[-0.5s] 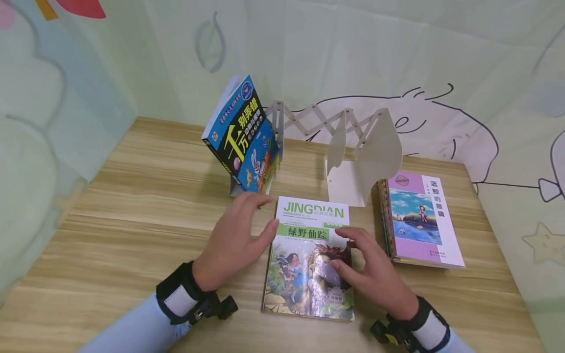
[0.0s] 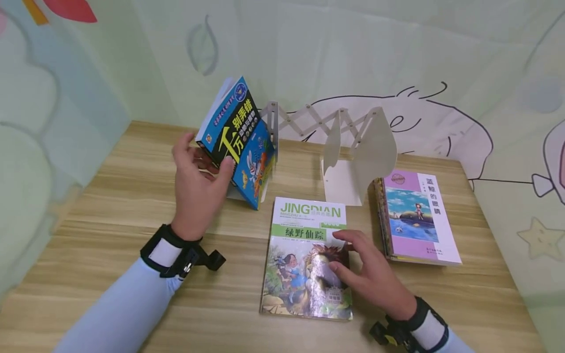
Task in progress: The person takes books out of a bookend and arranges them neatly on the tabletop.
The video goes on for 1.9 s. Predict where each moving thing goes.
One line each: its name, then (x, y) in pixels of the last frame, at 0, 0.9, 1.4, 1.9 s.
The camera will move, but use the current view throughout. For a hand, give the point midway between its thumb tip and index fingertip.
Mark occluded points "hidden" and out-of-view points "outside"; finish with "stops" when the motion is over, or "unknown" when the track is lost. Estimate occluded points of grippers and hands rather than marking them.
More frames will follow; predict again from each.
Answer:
blue book with cartoon rabbit cover: (239, 143) (241, 160) (271, 204) hidden
left hand: (206, 147) (211, 165) (214, 196) unknown

